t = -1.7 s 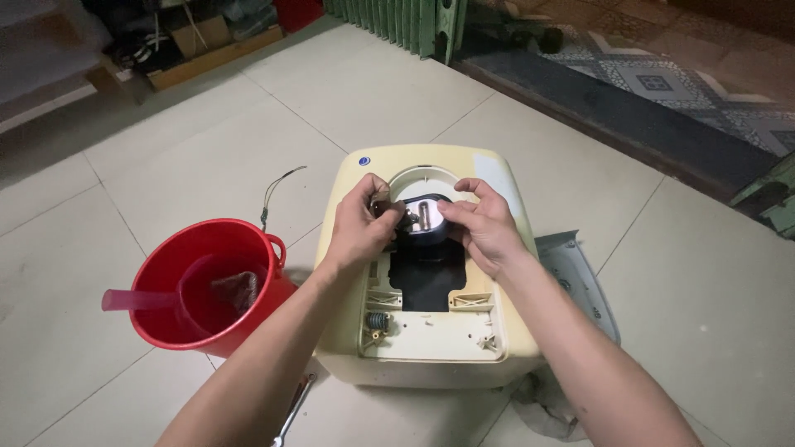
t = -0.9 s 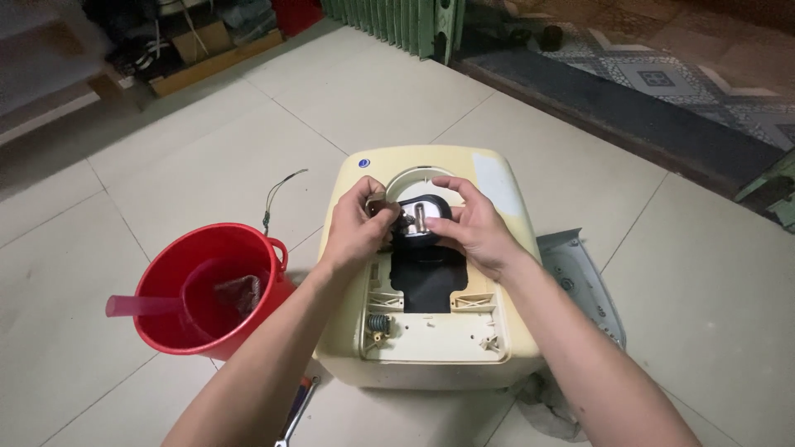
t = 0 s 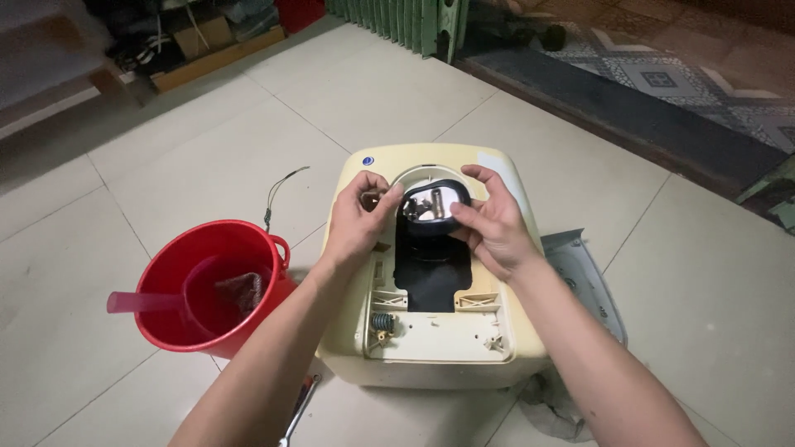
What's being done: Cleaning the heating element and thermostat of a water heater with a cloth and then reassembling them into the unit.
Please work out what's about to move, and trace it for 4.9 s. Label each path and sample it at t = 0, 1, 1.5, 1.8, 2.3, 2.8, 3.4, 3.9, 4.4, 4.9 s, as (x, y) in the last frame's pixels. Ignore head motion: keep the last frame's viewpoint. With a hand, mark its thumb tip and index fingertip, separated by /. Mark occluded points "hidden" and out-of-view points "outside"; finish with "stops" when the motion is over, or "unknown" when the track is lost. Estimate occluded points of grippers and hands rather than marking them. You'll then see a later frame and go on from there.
heating element with oval metal flange and black gasket: (434, 206) (440, 207) (437, 203) (436, 211) (437, 216) (434, 221) (432, 226) (434, 229) stops
metal clamp bracket: (370, 202) (383, 206) (377, 204) (376, 207) (380, 204) (381, 204) (382, 204) (384, 205) (388, 206) (392, 207)
left hand: (400, 190)/(387, 198) (415, 210)/(420, 199) (407, 209)/(414, 192) (404, 214)/(414, 195) (409, 213)/(419, 207) (413, 207)/(415, 214) (414, 211)/(412, 216) (417, 213)/(415, 219) stops
right hand: (453, 208)/(466, 171) (463, 204)/(475, 169) (431, 227)/(464, 159) (439, 224)/(467, 159) (446, 226)/(468, 162) (452, 225)/(468, 167) (454, 210)/(463, 173) (456, 210)/(465, 177) (448, 217)/(460, 178) (434, 220)/(452, 185)

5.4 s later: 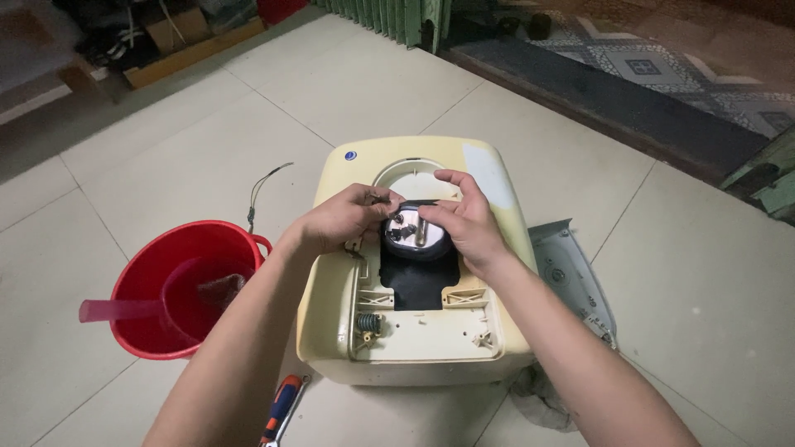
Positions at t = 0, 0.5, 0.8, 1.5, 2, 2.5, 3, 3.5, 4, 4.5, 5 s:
right hand: (420, 213)/(435, 176) (418, 213)/(430, 177) (420, 215)/(428, 178) (417, 211)/(426, 180) (418, 212)/(427, 176) (418, 213)/(426, 177) (418, 212)/(424, 184) (418, 218)/(424, 195) (415, 223)/(423, 198) (418, 219)/(428, 188) (425, 216)/(436, 188)

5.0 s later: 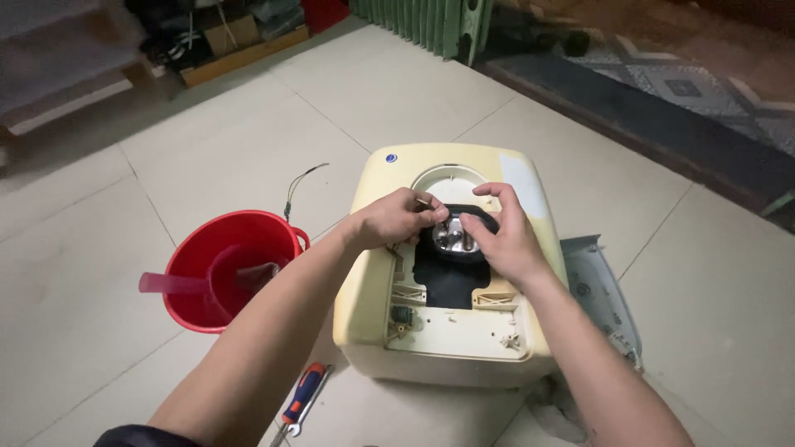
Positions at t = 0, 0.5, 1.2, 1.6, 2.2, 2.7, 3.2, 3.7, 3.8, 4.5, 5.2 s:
heating element with oval metal flange and black gasket: (460, 233) (460, 235) (464, 236) (473, 232) (479, 223) (477, 215) (463, 204) (445, 201) (445, 200) (452, 207) (454, 205)
metal clamp bracket: (424, 205) (423, 209) (425, 211) (434, 208) (432, 209) (428, 236) (424, 209) hidden hidden hidden hidden
left hand: (445, 215)/(440, 222) (442, 219)/(441, 221) (443, 220)/(441, 219) (454, 215)/(453, 221) (456, 202)/(444, 226) (455, 210)/(450, 231) (442, 210)/(433, 201) (445, 231)/(449, 220) (445, 231)/(449, 222) (455, 239)/(455, 235) (442, 236)/(453, 236)
right hand: (465, 218)/(476, 193) (464, 222)/(475, 195) (465, 219)/(478, 192) (473, 212)/(489, 190) (479, 225)/(507, 183) (500, 192)/(514, 161) (472, 194)/(476, 164) (459, 205)/(446, 201) (460, 203)/(448, 202) (470, 211)/(463, 200) (464, 201)/(462, 186)

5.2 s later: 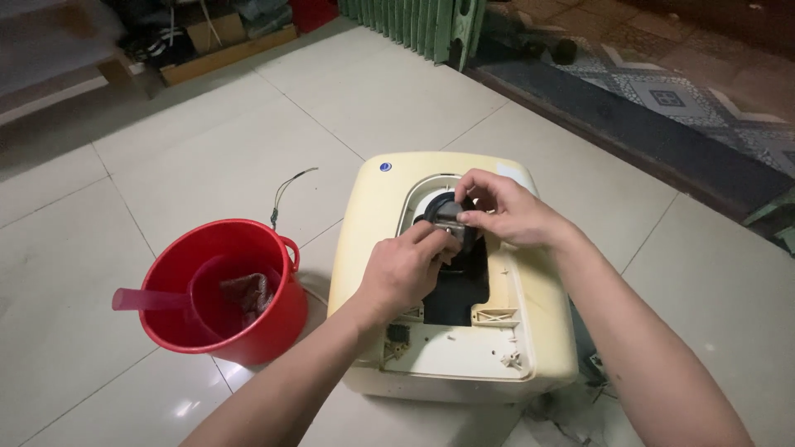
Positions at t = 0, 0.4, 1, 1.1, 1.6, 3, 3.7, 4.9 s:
heating element with oval metal flange and black gasket: (450, 221) (454, 217) (447, 216) (447, 216) (436, 206) (458, 245) (454, 248) (449, 232)
metal clamp bracket: hidden (441, 232) (434, 236) (434, 235) (412, 230) (436, 238) (437, 240) (407, 209)
left hand: (438, 254)/(449, 254) (441, 246)/(445, 226) (428, 248)/(441, 227) (429, 246)/(442, 224) (417, 234)/(427, 217) (424, 249)/(441, 232) (428, 246)/(445, 226) (412, 224)/(424, 211)
right hand: (460, 216)/(458, 200) (463, 204)/(460, 181) (449, 212)/(450, 182) (451, 211)/(458, 180) (440, 196)/(446, 160) (482, 269)/(467, 231) (483, 243)/(449, 223) (447, 241)/(418, 224)

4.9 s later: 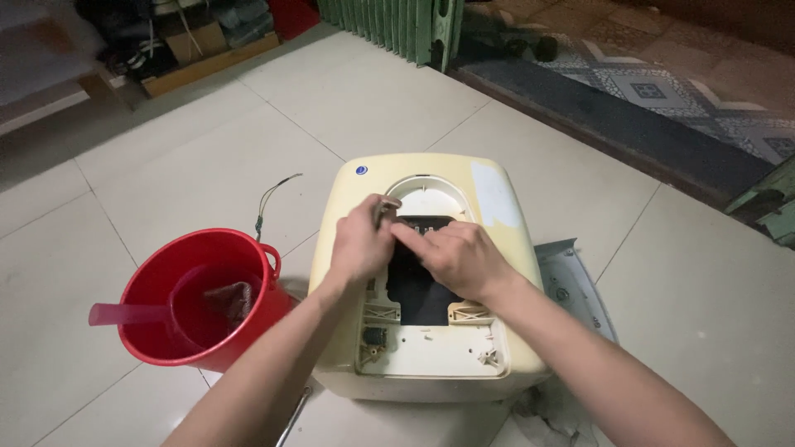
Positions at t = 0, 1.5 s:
metal clamp bracket: (384, 209) (424, 222)
left hand: (389, 223)/(401, 210) (417, 233)/(418, 236)

